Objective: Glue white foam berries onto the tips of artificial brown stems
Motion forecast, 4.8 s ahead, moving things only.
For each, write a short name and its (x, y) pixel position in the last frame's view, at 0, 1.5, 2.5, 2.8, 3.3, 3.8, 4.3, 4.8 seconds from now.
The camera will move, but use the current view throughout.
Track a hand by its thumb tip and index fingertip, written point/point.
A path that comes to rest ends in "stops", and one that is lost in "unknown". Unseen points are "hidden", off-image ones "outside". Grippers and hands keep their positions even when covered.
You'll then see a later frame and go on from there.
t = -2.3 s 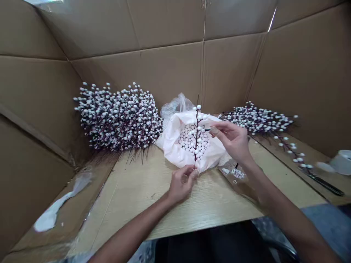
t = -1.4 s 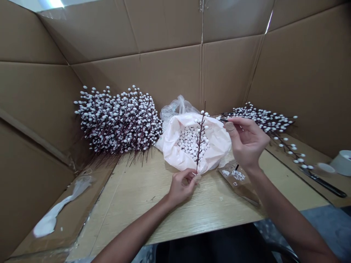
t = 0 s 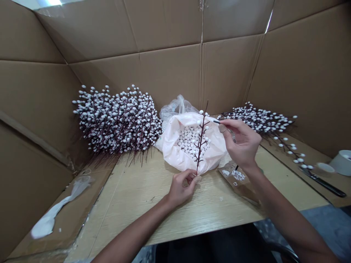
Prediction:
brown stem with white berries: (201, 137) (214, 145) (214, 144) (213, 144) (214, 144) (212, 145) (210, 145) (207, 139)
small black glue applicator stick: (217, 122) (243, 108) (242, 108) (243, 108) (242, 108) (240, 110) (241, 110) (240, 130)
right hand: (221, 130)/(220, 123) (244, 114)/(246, 109) (245, 114)/(246, 109) (246, 113)/(247, 110) (244, 114)/(245, 109) (243, 114)/(243, 111) (244, 115)/(243, 111) (243, 133)/(242, 127)

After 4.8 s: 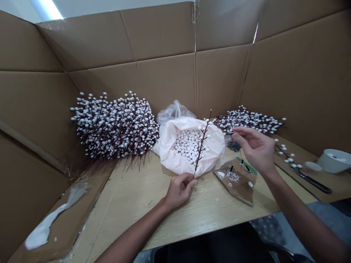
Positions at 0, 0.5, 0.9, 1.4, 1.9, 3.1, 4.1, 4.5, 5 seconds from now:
brown stem with white berries: (202, 142) (204, 141) (203, 141) (199, 139) (190, 130) (187, 102) (188, 101) (189, 94) (185, 83)
small black glue applicator stick: (230, 134) (257, 179) (256, 182) (256, 183) stops
left hand: (196, 181)/(195, 182) (197, 181)/(196, 181) (198, 180)/(196, 181) (199, 179)/(197, 179) (200, 178)/(197, 178) (197, 129)/(193, 127) (191, 135)/(188, 124) (198, 134)/(194, 124) (202, 133)/(201, 131)
right hand: (234, 136)/(233, 131) (261, 179)/(258, 180) (260, 181)/(256, 181) (251, 179)/(244, 171) (195, 169)/(192, 167) (199, 142)/(196, 140) (192, 126)/(183, 127) (196, 109)/(189, 111) (191, 111)/(187, 116)

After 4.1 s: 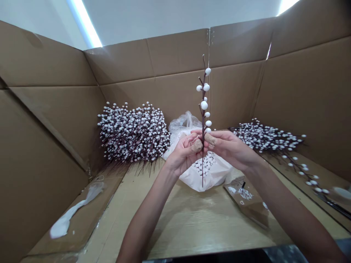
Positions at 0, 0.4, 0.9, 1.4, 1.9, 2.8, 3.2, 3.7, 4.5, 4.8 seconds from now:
brown stem with white berries: (203, 117) (205, 111) (201, 101) (198, 99) (226, 78) (215, 83) (196, 96) (180, 103) (178, 107) (177, 109)
white foam berry: hidden hidden hidden hidden hidden (200, 147) (195, 136) (197, 135) (198, 135) (199, 136)
left hand: (206, 148)/(202, 137) (212, 147)/(208, 137) (216, 146)/(215, 143) (215, 147)/(215, 142) (198, 161)/(200, 164) (199, 147)/(198, 140) (193, 139)/(190, 130) (195, 138)/(190, 129) (199, 139)/(191, 132) (202, 139)/(193, 133)
right hand: (206, 139)/(197, 139) (211, 125)/(204, 125) (206, 126)/(202, 130) (204, 130)/(203, 137) (226, 118)/(222, 123) (223, 121)/(222, 129) (212, 129)/(208, 133) (209, 137)/(205, 138) (207, 140)/(204, 138) (208, 143)/(203, 138)

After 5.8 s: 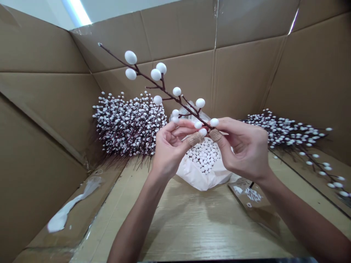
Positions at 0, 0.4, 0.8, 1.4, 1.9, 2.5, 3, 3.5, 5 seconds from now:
brown stem with white berries: (171, 96) (172, 96) (199, 74) (210, 72) (193, 93) (225, 94) (224, 96) (232, 91) (223, 80)
white foam berry: (203, 132) (202, 132) (206, 118) (205, 112) (209, 115) (235, 133) (235, 134) (236, 135) (228, 128)
left hand: (206, 136)/(194, 128) (205, 136)/(194, 128) (204, 141)/(195, 119) (221, 149)/(220, 148) (220, 146)/(215, 150) (232, 158)/(231, 161) (225, 158)/(227, 164) (220, 158)/(224, 162) (220, 151)/(223, 155)
right hand: (214, 141)/(204, 131) (210, 138)/(203, 131) (214, 124)/(210, 124) (215, 117)/(210, 121) (217, 117)/(216, 111) (226, 109)/(222, 110) (223, 113)/(222, 110) (224, 113)/(222, 112) (237, 105)/(234, 107)

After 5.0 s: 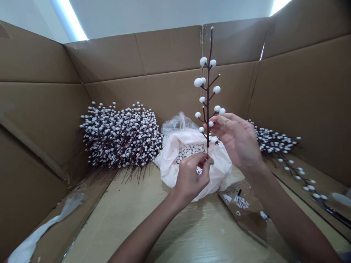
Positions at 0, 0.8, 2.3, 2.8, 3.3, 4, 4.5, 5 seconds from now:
brown stem with white berries: (208, 99) (211, 100) (205, 106) (206, 105) (208, 108) (197, 117) (194, 120) (190, 125)
left hand: (209, 160)/(212, 165) (209, 162)/(212, 166) (194, 167)/(198, 167) (202, 164)/(206, 160) (205, 164)/(208, 157) (188, 146)/(183, 134) (183, 137)/(184, 129) (184, 140)/(183, 130)
right hand: (220, 120)/(217, 122) (217, 119)/(214, 119) (210, 127)/(208, 128) (212, 127)/(212, 130) (215, 129)/(214, 129) (205, 138)/(204, 136) (201, 140)/(199, 138) (197, 145)/(198, 143)

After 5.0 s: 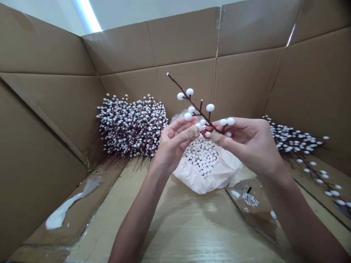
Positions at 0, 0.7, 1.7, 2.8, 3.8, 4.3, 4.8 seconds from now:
left hand: (195, 131)/(194, 121) (198, 134)/(192, 120) (201, 133)/(191, 124) (207, 135)/(192, 128) (203, 131)/(193, 124) (204, 133)/(196, 123) (206, 133)/(198, 125)
right hand: (209, 137)/(209, 134) (209, 141)/(206, 138) (210, 137)/(207, 138) (208, 136)/(206, 140) (207, 136)/(204, 133) (206, 138)/(208, 141) (206, 138)/(211, 145)

